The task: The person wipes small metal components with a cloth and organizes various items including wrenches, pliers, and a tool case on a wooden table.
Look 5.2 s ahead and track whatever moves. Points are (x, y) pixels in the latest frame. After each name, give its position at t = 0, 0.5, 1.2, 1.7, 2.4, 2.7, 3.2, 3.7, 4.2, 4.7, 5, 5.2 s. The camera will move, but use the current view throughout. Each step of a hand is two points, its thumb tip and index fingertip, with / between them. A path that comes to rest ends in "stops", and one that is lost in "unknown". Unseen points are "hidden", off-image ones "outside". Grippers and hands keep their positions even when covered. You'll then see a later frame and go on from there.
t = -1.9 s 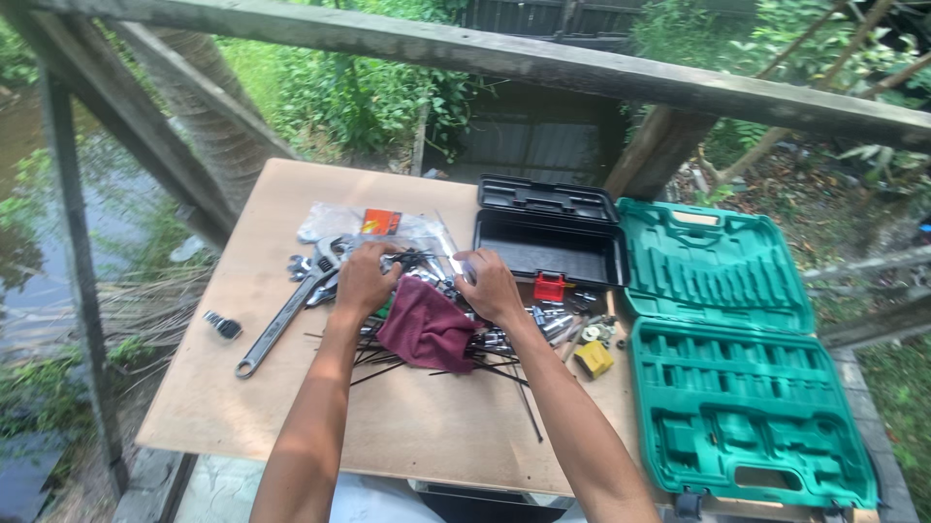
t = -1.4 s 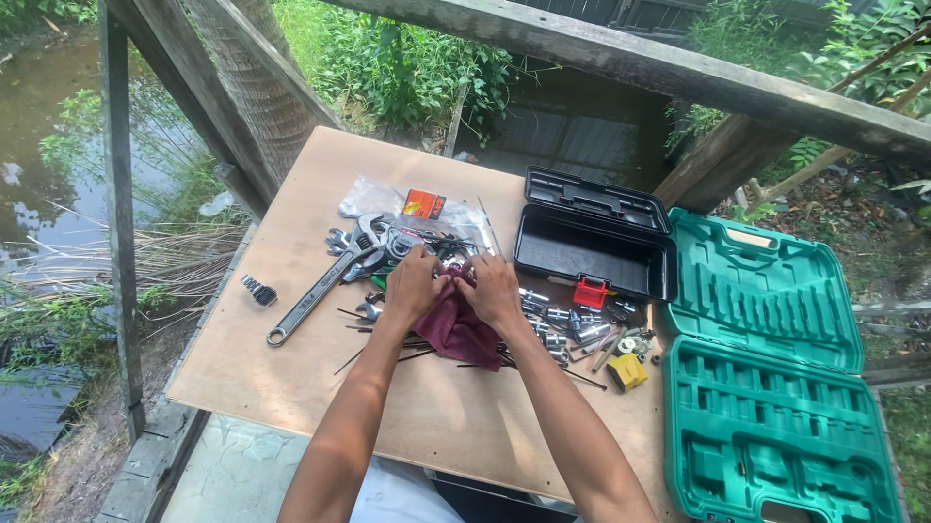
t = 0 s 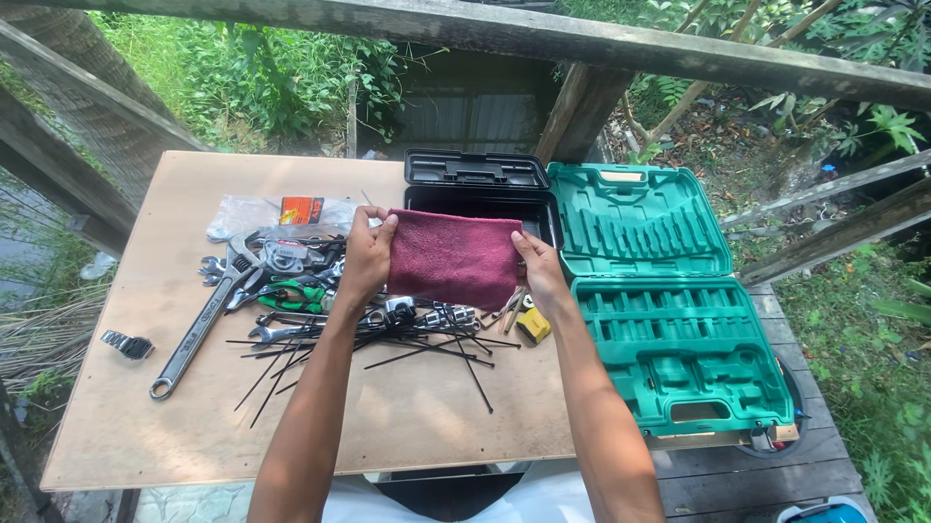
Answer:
maroon cloth: (452, 259) (448, 260) (419, 290) (422, 269) (428, 270) (424, 289) (456, 284) (446, 275) (446, 289) (430, 278) (430, 270) (435, 279)
left hand: (392, 218)/(389, 220) (388, 246)/(386, 244) (363, 310)/(367, 294) (358, 248)/(353, 243) (392, 239)/(390, 237) (380, 255)/(392, 261) (449, 265)/(454, 259) (435, 257)/(439, 249) (449, 269)/(459, 263) (422, 243)/(416, 241) (403, 238)/(398, 239) (403, 242)/(398, 246)
right hand: (517, 234)/(501, 235) (507, 255)/(497, 257) (485, 311)/(470, 307) (488, 257)/(484, 253) (473, 240)/(466, 243) (498, 234)/(488, 242) (473, 252)/(462, 260) (461, 252)/(444, 243) (459, 266)/(449, 219) (456, 284)/(447, 236) (464, 246)/(456, 248) (462, 241)/(452, 246)

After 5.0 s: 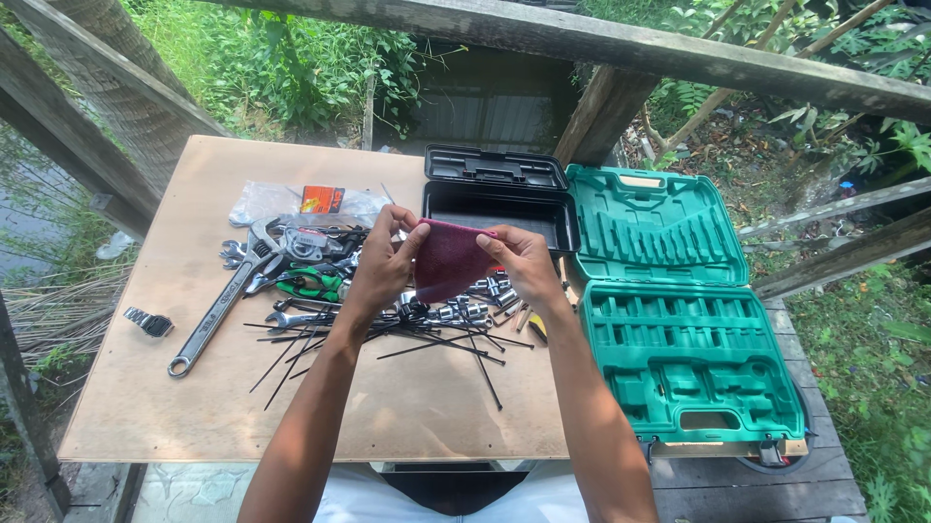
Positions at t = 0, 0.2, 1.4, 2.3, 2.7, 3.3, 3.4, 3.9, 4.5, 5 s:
maroon cloth: (449, 259) (454, 268) (437, 265) (442, 270) (449, 266) (454, 250) (455, 249) (452, 253) (468, 263) (466, 266)
left hand: (424, 227)/(418, 228) (423, 231)/(417, 234) (423, 257)/(384, 196) (426, 271)/(428, 258) (430, 246)/(437, 250) (430, 238)/(436, 236) (427, 234)/(437, 235) (425, 243)/(435, 243) (465, 264)/(457, 261) (459, 256)/(454, 258)
right hand: (483, 238)/(474, 239) (481, 233)/(470, 237) (456, 260)/(456, 230) (463, 263)/(461, 253) (478, 238)/(471, 248) (484, 242)/(479, 227) (492, 239)/(481, 227) (486, 249)/(477, 233) (474, 253)/(469, 244) (474, 252)/(465, 245)

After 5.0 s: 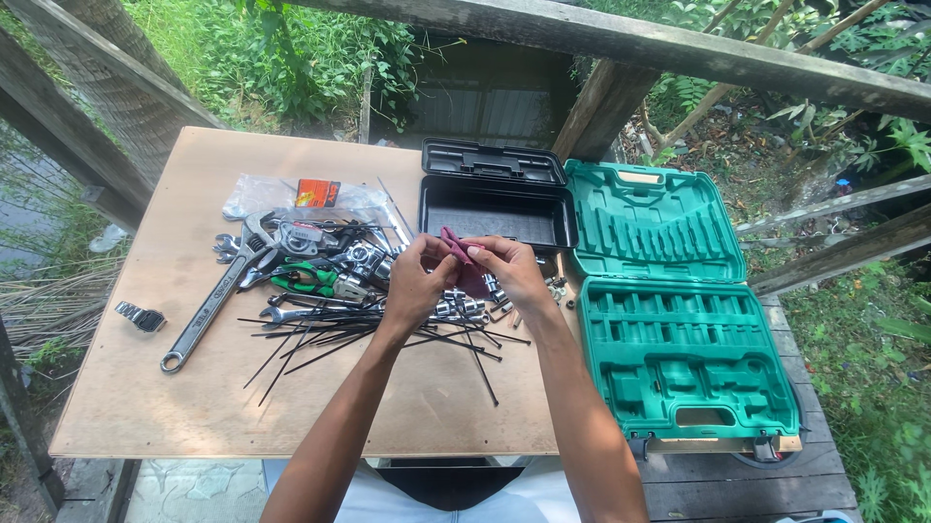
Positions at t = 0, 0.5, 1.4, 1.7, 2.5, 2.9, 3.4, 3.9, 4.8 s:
maroon cloth: (464, 264) (457, 264) (472, 258) (462, 258) (468, 260) (457, 262) (436, 266) (354, 228) (299, 225)
small clear bag of metal gaskets: (300, 237) (300, 237) (300, 237) (300, 237) (300, 237) (300, 237) (300, 237) (300, 237) (265, 228)
left hand: (456, 255)/(451, 256) (448, 251)/(441, 254) (458, 256)/(455, 249) (449, 253)/(445, 249) (443, 253)/(440, 249) (433, 262)/(432, 263) (386, 260)/(384, 257) (274, 258)/(265, 250) (272, 238)/(255, 223)
right hand: (472, 251)/(463, 243) (468, 251)/(458, 245) (488, 240)/(475, 235) (466, 260)/(474, 230) (489, 244)/(472, 243) (473, 247)/(461, 245) (440, 261)/(428, 262) (341, 240)/(350, 229) (294, 236)/(297, 220)

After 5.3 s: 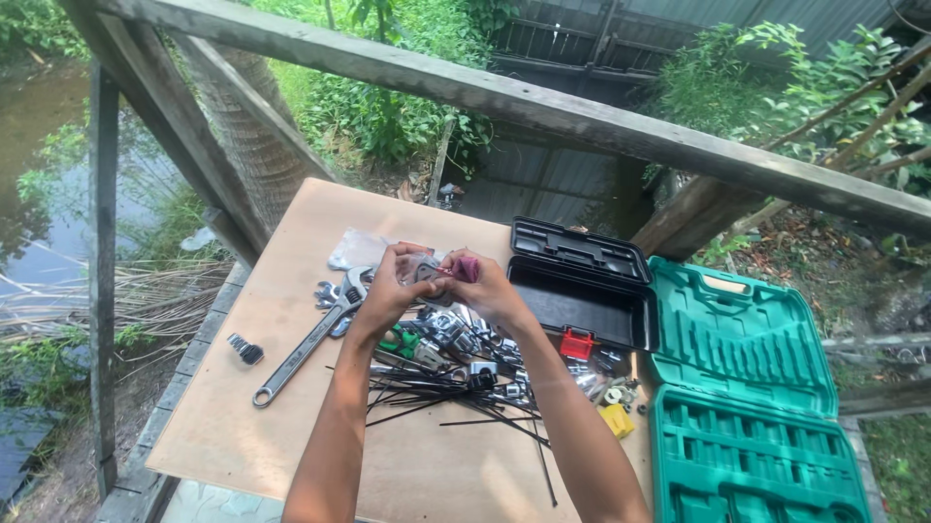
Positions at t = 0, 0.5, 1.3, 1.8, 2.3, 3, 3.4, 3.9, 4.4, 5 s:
maroon cloth: (464, 269) (525, 285) (412, 276) (300, 308) (270, 332) (264, 338) (296, 315) (429, 270) (425, 277) (520, 282)
small clear bag of metal gaskets: (423, 270) (484, 289) (398, 296) (409, 283) (409, 283) (409, 283) (409, 283) (409, 283) (405, 283) (475, 279)
left hand: (437, 288)/(421, 250) (492, 292)/(487, 276) (383, 294)/(381, 280) (239, 326)/(227, 325) (239, 332)/(236, 333) (237, 334)/(234, 334) (232, 319)/(211, 317) (401, 286)/(392, 264) (402, 289)/(397, 277) (487, 290)/(474, 256)
right hand: (441, 280)/(441, 272) (497, 287)/(498, 280) (400, 283)/(402, 278) (286, 313)/(286, 309) (258, 338)/(262, 335) (252, 351)/(261, 339) (275, 329)/(290, 304) (419, 280)/(426, 267) (416, 285)/(421, 271) (494, 285)/(500, 277)

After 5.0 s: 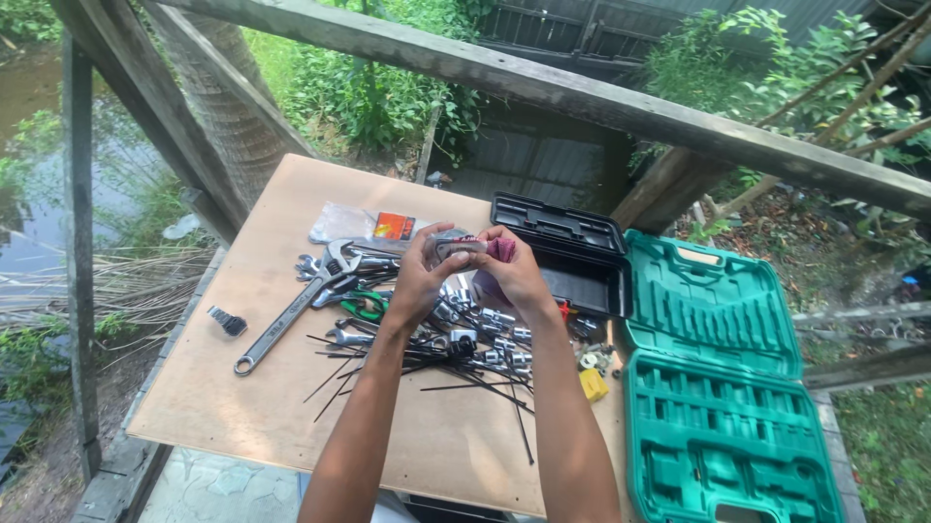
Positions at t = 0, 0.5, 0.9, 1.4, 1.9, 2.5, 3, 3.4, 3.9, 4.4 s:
maroon cloth: (498, 250) (576, 314) (585, 311) (578, 276) (521, 274) (502, 278) (512, 280) (506, 280) (520, 282) (523, 279)
small clear bag of metal gaskets: (454, 248) (533, 287) (521, 280) (512, 282) (500, 277) (491, 281) stops
left hand: (465, 257)/(453, 225) (541, 279)/(546, 276) (499, 258)/(525, 259) (489, 270)/(504, 266) (485, 270)/(496, 261) (474, 267)/(500, 254) (467, 271)/(488, 266) (482, 274)/(484, 263) (499, 298)/(487, 269) (487, 294)/(483, 260)
right hand: (472, 253)/(478, 245) (558, 293)/(563, 281) (600, 290)/(590, 278) (586, 275)/(589, 257) (514, 288)/(515, 260) (498, 295)/(497, 263) (508, 292)/(504, 267) (503, 291)/(504, 264) (521, 291)/(514, 268) (519, 292)/(518, 263)

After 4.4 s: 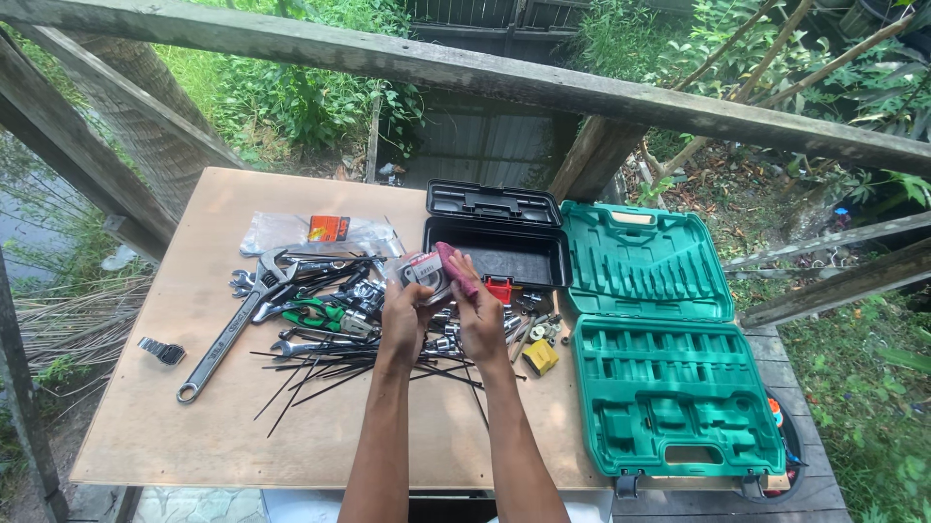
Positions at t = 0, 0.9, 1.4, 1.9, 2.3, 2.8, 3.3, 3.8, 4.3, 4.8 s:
maroon cloth: (455, 269) (472, 254) (464, 252) (469, 252) (471, 252) (459, 256) (453, 256) (446, 267) stops
small clear bag of metal gaskets: (423, 275) (445, 258) (445, 261) (449, 263) (447, 258) (441, 263) (438, 264) hidden hidden hidden
left hand: (424, 289)/(418, 255) (418, 246)/(449, 242) (421, 245)/(455, 244) (429, 247)/(465, 253) (423, 241)/(455, 241) (422, 248)/(455, 247) (421, 247)/(457, 240) (420, 252)/(451, 239) (412, 254)/(446, 244) (420, 258)/(452, 247)
right hand: (452, 282)/(449, 254) (465, 266)/(463, 238) (459, 265)/(458, 239) (464, 267)/(464, 238) (462, 265)/(476, 230) (453, 262)/(456, 231) (448, 268)/(449, 236) (442, 274)/(441, 241) (437, 280)/(434, 246) (449, 275)/(442, 246)

